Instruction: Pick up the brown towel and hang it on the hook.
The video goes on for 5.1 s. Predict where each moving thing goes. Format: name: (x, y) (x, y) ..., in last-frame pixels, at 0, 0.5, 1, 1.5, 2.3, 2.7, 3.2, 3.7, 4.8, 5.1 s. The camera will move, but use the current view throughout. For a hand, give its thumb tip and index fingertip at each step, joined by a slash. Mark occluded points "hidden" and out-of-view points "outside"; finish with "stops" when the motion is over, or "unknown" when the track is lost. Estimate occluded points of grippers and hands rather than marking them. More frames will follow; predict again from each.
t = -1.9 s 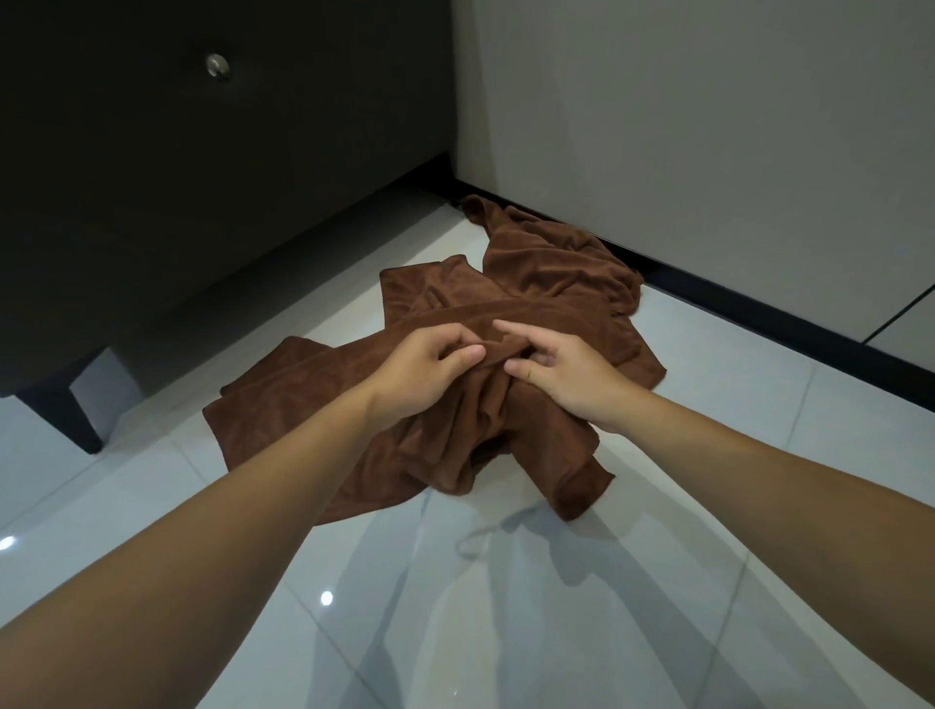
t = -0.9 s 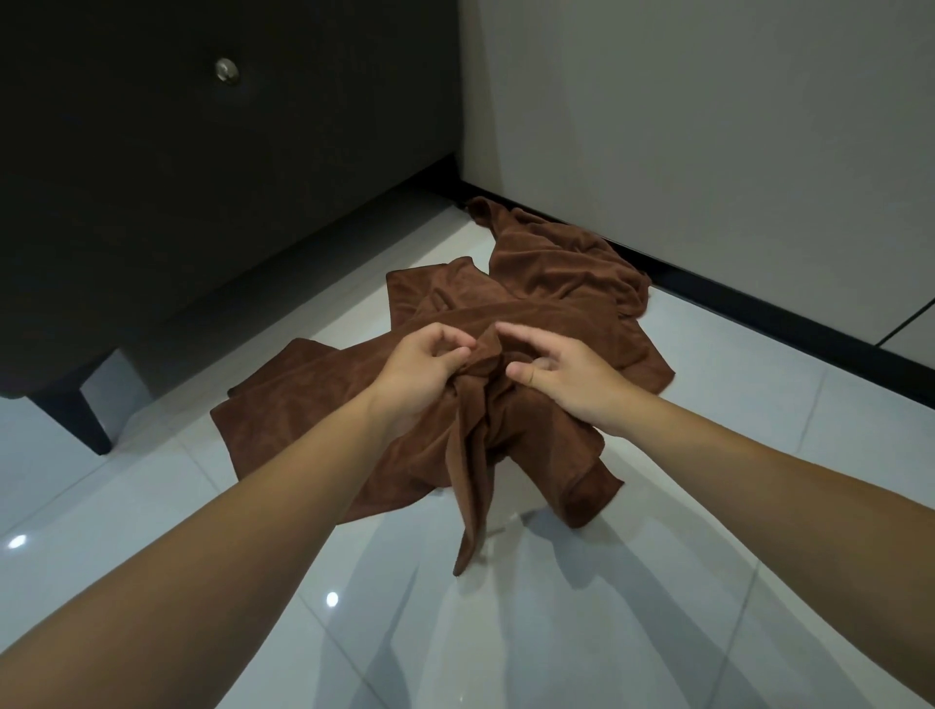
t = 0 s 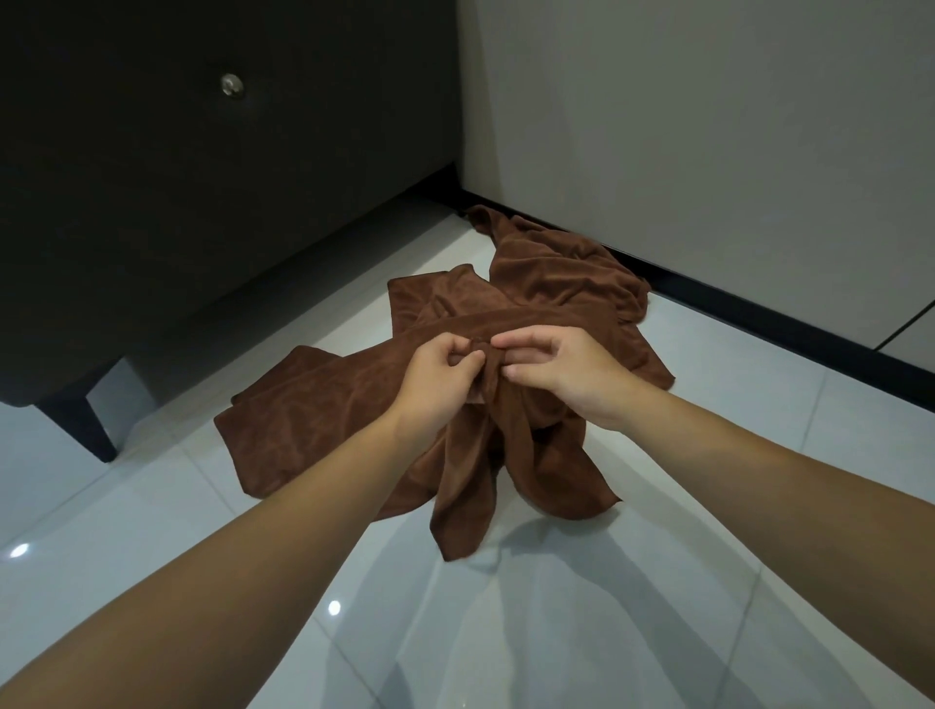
brown towel: (508, 431) (502, 434) (509, 441) (507, 443) (445, 386) (426, 417) (464, 389) (510, 366) (422, 414) (439, 408)
left hand: (479, 350)/(484, 354) (481, 349)/(490, 353) (489, 359)/(498, 359) (493, 351)/(505, 356) (393, 245)/(404, 235) (304, 261)/(318, 253) (301, 276)/(312, 272) (338, 270)/(352, 257) (407, 293)/(417, 300) (449, 290)/(461, 307)
right hand: (506, 372)/(491, 342) (501, 368)/(499, 364) (508, 362)/(504, 367) (506, 347)/(504, 349) (515, 398)/(520, 405) (566, 455)/(585, 454) (639, 309)/(643, 313) (705, 270)/(699, 278) (525, 365)/(516, 354) (472, 337)/(465, 308)

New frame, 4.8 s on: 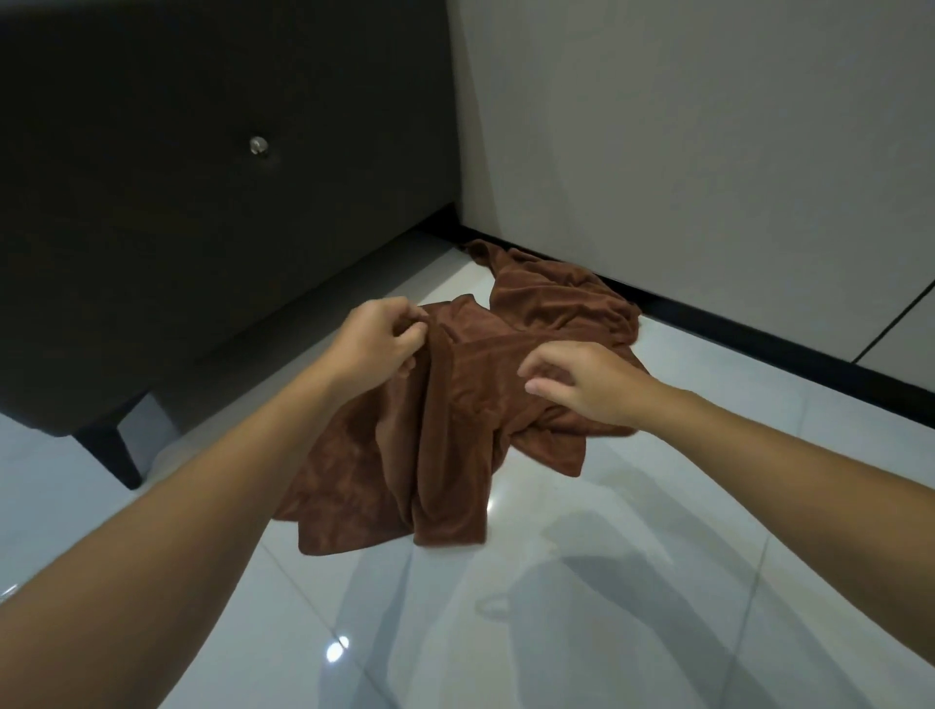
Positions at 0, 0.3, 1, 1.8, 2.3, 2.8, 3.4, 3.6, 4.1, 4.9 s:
brown towel: (435, 431) (450, 424) (473, 433) (464, 416) (468, 397) (460, 404) (472, 423) (480, 428) (481, 403) (446, 399)
left hand: (419, 323)/(428, 329) (457, 320)/(468, 334) (484, 330)/(493, 324) (348, 278)/(355, 273) (312, 312)/(315, 309) (302, 319)/(304, 316) (489, 326)/(497, 323) (521, 341)/(504, 357) (425, 238)/(426, 256) (291, 279)/(297, 290)
right hand: (526, 384)/(518, 375) (479, 359)/(472, 335) (486, 346)/(495, 342) (581, 416)/(589, 422) (609, 334)/(602, 340) (600, 345)/(594, 325) (523, 327)/(511, 326) (512, 324)/(511, 316) (510, 376)/(499, 355) (585, 326)/(593, 332)

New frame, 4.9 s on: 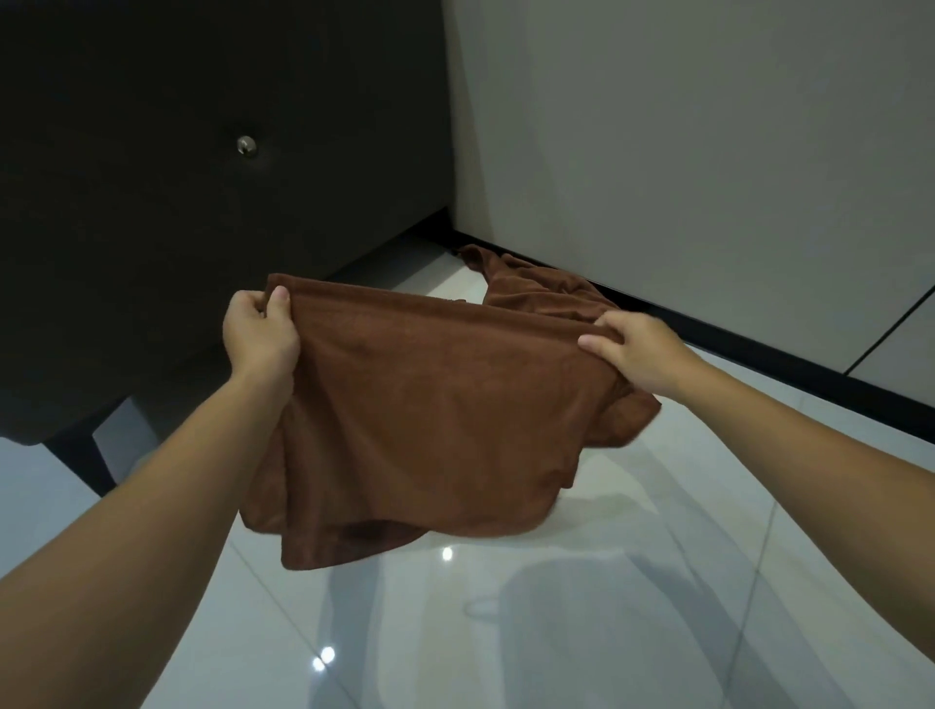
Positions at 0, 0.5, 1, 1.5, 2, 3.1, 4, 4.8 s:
brown towel: (435, 409) (476, 384) outside hidden hidden hidden hidden hidden
left hand: (274, 283)/(280, 295) (361, 295)/(368, 315) outside unknown
right hand: (578, 335)/(586, 341) (588, 304)/(578, 312) outside unknown

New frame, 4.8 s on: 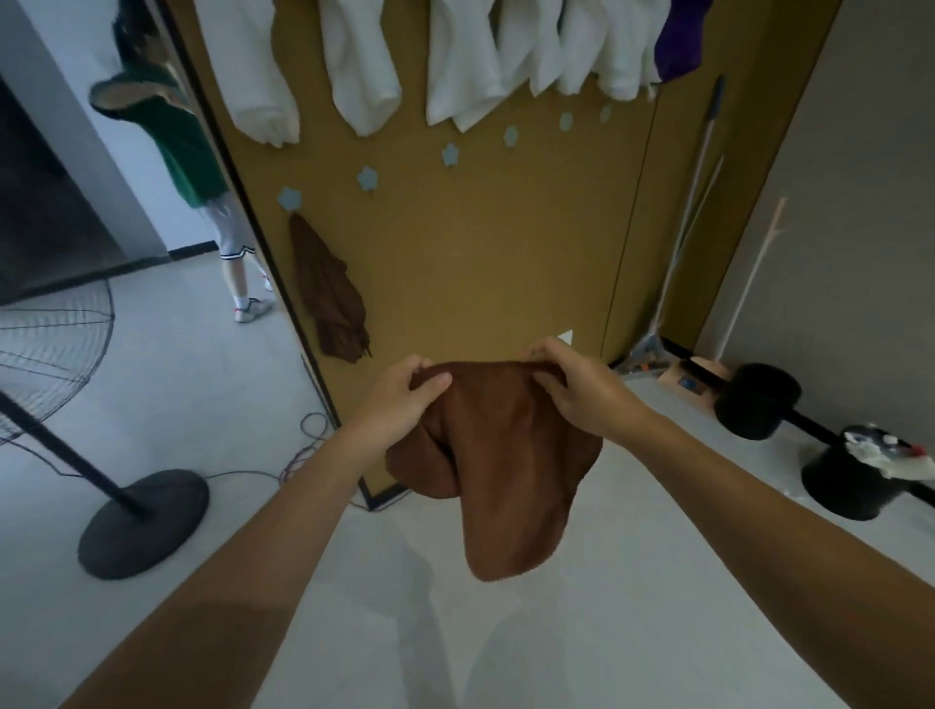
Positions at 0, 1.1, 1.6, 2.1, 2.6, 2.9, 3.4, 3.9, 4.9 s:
brown towel: (500, 453) (413, 228) (405, 217) (397, 227) (396, 233) (399, 234) (392, 232) (392, 232) hidden
left hand: (450, 368)/(446, 381) (358, 201)/(381, 202) (355, 200)/(361, 191) (360, 215)/(364, 209) (376, 223)/(367, 224) (374, 221)/(378, 231) (377, 235)/(352, 215) (343, 262)/(305, 230) outside
right hand: (538, 372)/(522, 364) (409, 194)/(396, 190) (391, 193)/(380, 186) (386, 199)/(376, 196) (387, 217)/(390, 214) (387, 215)/(389, 221) (385, 224)/(388, 200) (356, 259)/(349, 219) outside

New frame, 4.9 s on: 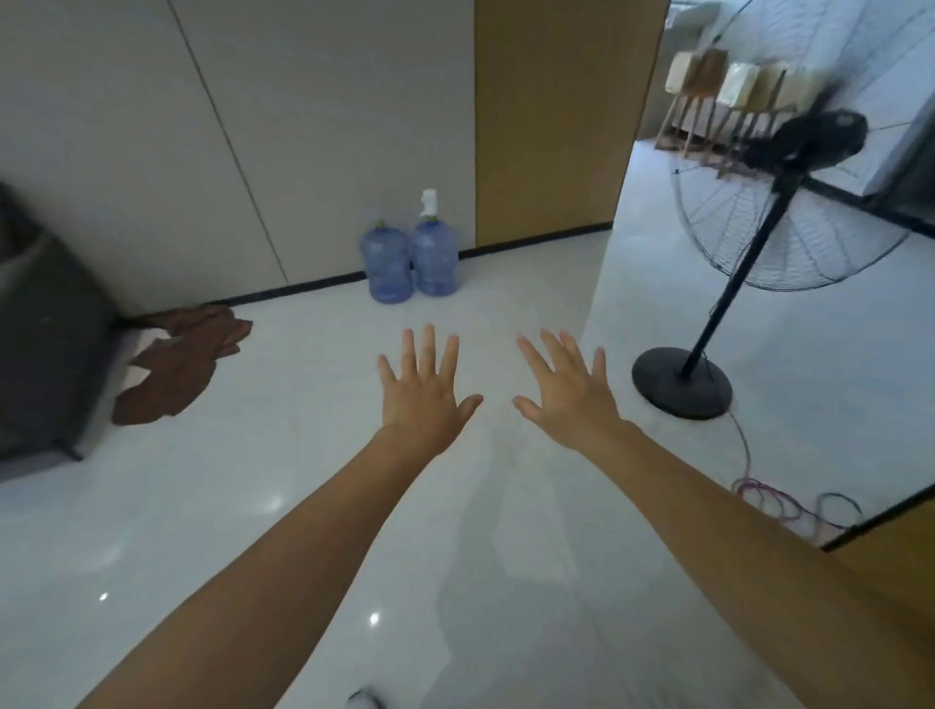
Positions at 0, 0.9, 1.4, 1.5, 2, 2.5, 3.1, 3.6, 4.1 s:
left hand: (481, 387)/(450, 327) (168, 283)/(129, 254) (140, 238)/(106, 222) (130, 236)/(98, 221) (92, 230)/(65, 224) (113, 274)/(94, 273) (174, 388)/(167, 383) (156, 395)/(151, 394) (152, 393)/(147, 393)
right hand: (513, 390)/(522, 328) (188, 280)/(182, 238) (161, 226)/(151, 196) (150, 223)/(140, 195) (99, 224)/(90, 204) (124, 266)/(117, 254) (176, 367)/(169, 358) (176, 383)/(167, 375) (161, 377)/(154, 368)

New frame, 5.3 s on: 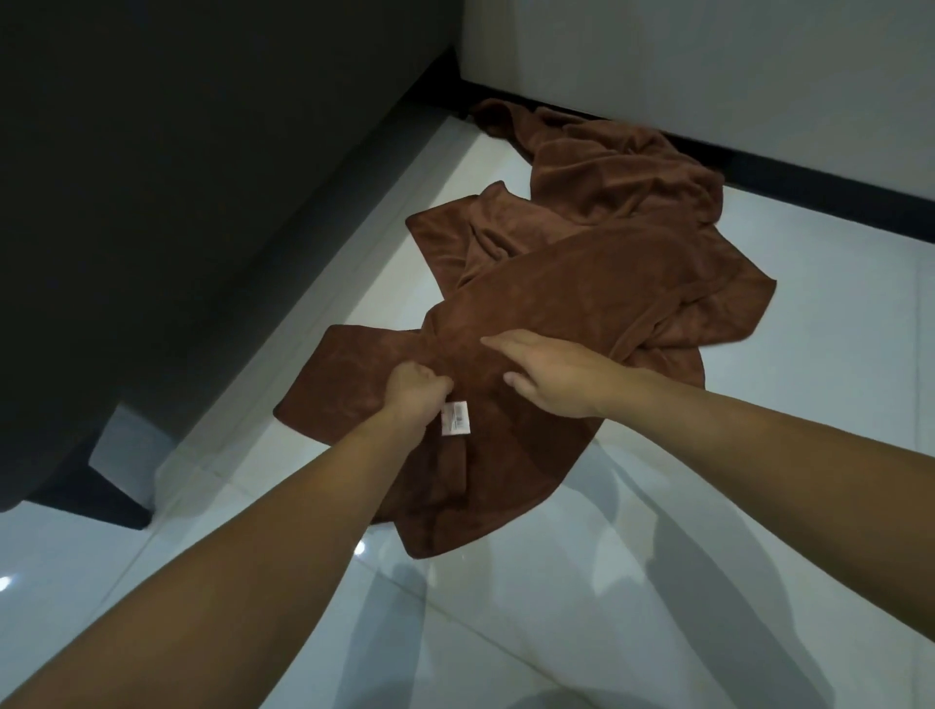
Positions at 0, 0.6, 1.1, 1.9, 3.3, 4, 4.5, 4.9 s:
brown towel: (548, 344) (493, 382) (501, 359) (514, 326) (550, 341) (528, 381) (496, 384) (490, 382)
left hand: (448, 384)/(448, 378) (453, 326)/(471, 320) (455, 252)/(467, 223) (417, 207)/(401, 199) (440, 188)/(439, 186) (544, 211)/(571, 222) (538, 246)/(540, 231) (537, 221)/(528, 203)
right hand: (504, 372)/(481, 334) (481, 324)/(494, 346) (559, 268)/(570, 291) (601, 246)/(615, 268) (655, 223)/(665, 239) (586, 220)/(583, 208) (565, 233)/(546, 233) (545, 259)/(551, 230)

